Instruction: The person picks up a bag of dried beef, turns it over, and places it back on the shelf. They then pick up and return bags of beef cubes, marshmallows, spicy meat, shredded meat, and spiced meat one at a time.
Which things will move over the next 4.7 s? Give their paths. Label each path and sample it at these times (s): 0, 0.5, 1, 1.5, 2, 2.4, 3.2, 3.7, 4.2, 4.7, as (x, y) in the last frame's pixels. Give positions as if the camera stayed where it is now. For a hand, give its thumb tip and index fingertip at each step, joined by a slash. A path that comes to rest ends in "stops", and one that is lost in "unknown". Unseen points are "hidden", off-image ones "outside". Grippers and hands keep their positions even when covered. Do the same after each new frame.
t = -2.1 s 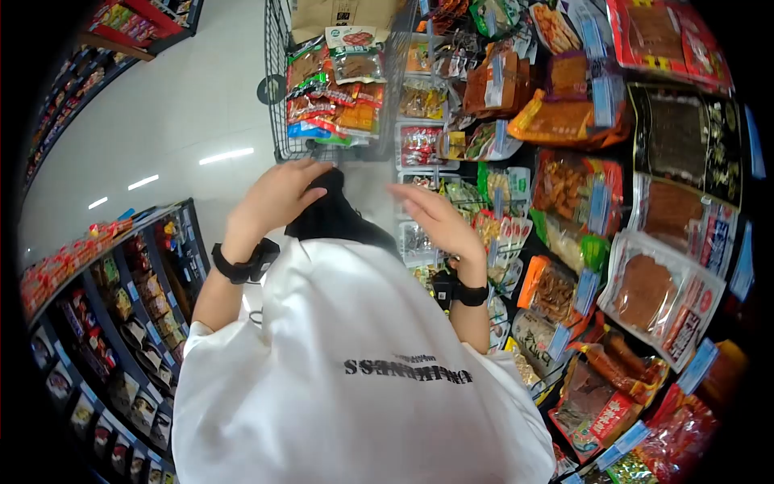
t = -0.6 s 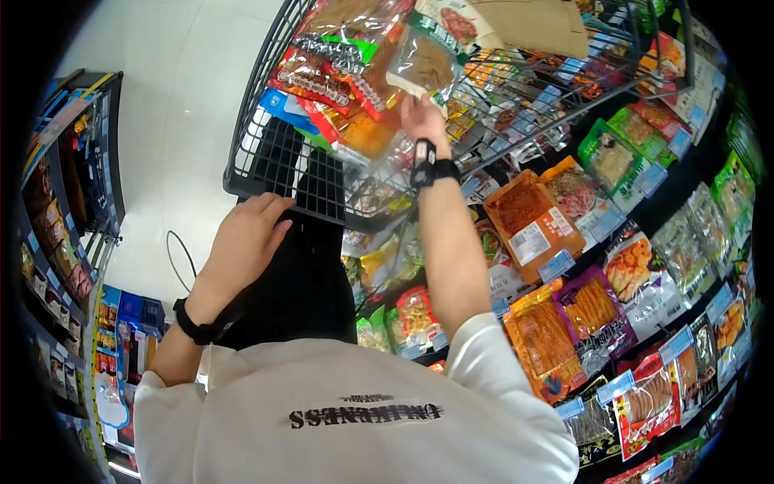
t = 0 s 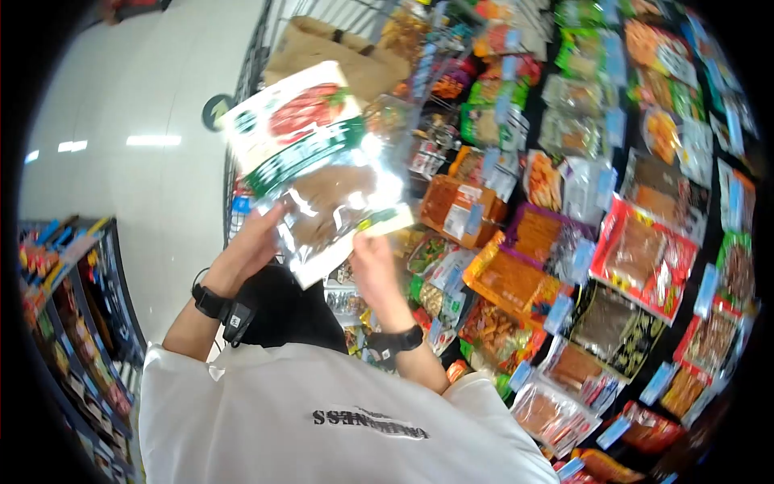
white and green shredded meat jerky bag: (314, 169) (469, 313) (398, 464) (382, 474) (375, 466) (346, 479) outside outside outside outside
left hand: (278, 204)/(290, 192) (403, 311)/(412, 264) (363, 453)/(375, 438) (363, 471)/(368, 456) (364, 463)/(364, 449) (342, 475)/(340, 464) outside outside outside outside
right hand: (357, 232)/(353, 222) (432, 384)/(453, 362) (384, 472)/(388, 461) (366, 473)/(368, 467) (356, 471)/(357, 465) (330, 478)/(334, 478) outside outside outside outside

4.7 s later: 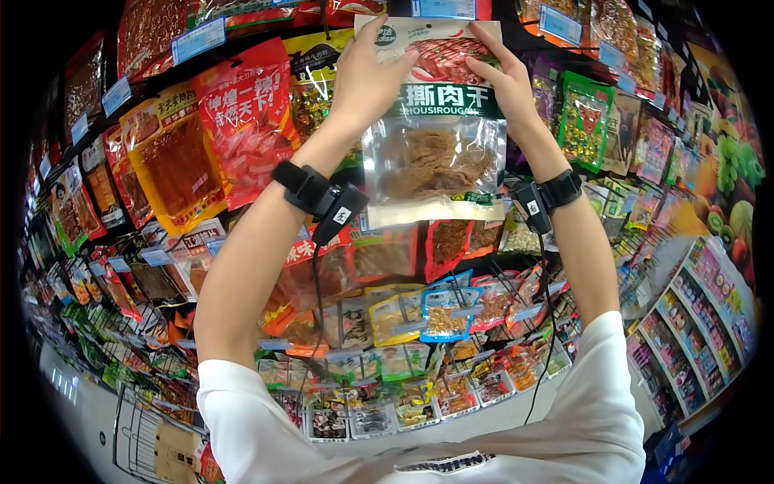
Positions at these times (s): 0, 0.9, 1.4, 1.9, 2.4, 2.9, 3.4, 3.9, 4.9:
white and green shredded meat jerky bag: (432, 121) (426, 113) (417, 110) (415, 108) (417, 126) stops
left hand: (417, 55)/(383, 19) (418, 51)/(388, 19) (409, 65)/(382, 31) (402, 102)/(386, 54) (424, 397)/(423, 385) outside outside outside outside
right hand: (468, 61)/(468, 27) (463, 59)/(463, 29) (444, 64)/(449, 37) (471, 107)/(472, 69) (470, 355)/(456, 338) outside outside/(313, 481) (212, 459)/(205, 457) (225, 477)/(223, 469)

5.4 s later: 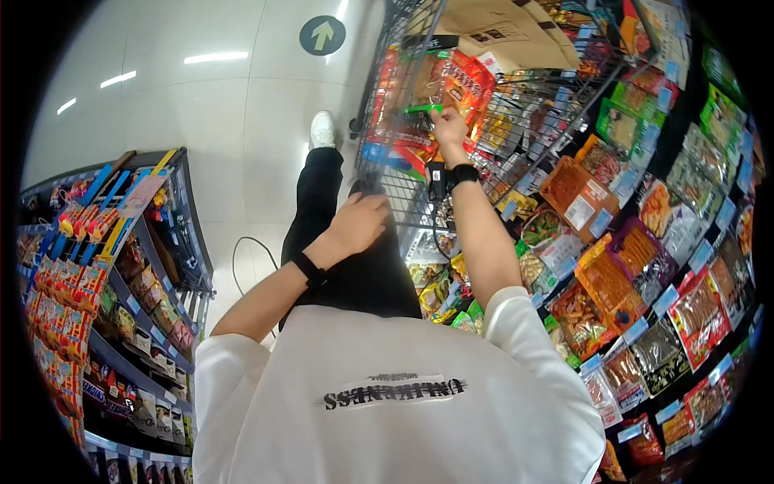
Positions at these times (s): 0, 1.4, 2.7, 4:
black and green spiced meat jerky bag: (423, 79) (489, 412) (470, 411) (471, 417)
left hand: (380, 230)/(386, 214) (492, 423)/(499, 416) (477, 421)/(491, 412) (456, 423)/(466, 407)
right hand: (430, 109)/(434, 117) (475, 420)/(478, 414) (459, 426)/(466, 417) (457, 420)/(464, 410)

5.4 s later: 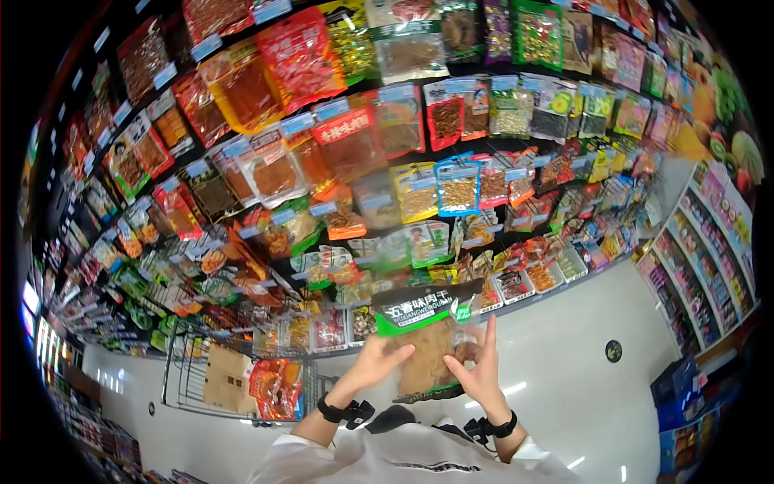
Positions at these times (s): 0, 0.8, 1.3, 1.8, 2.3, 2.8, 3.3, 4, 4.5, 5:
black and green spiced meat jerky bag: (428, 341) (433, 147) (411, 135) (515, 119) (621, 136) (636, 133) (609, 107) (611, 119) (602, 131) (540, 150)
left hand: (412, 353)/(412, 329) (414, 160)/(403, 108) (393, 150)/(378, 100) (496, 128)/(488, 77) (615, 136)/(612, 96) (633, 143)/(632, 102) (609, 116)/(605, 82) (613, 124)/(606, 94) (605, 135)/(583, 102) (527, 170)/(499, 123)
right hand: (446, 361)/(482, 316) (448, 180)/(478, 112) (429, 156)/(449, 102) (533, 145)/(550, 102) (625, 145)/(645, 125) (635, 145)/(654, 127) (612, 116)/(623, 96) (613, 131)/(616, 108) (605, 135)/(599, 105) (550, 153)/(544, 109)

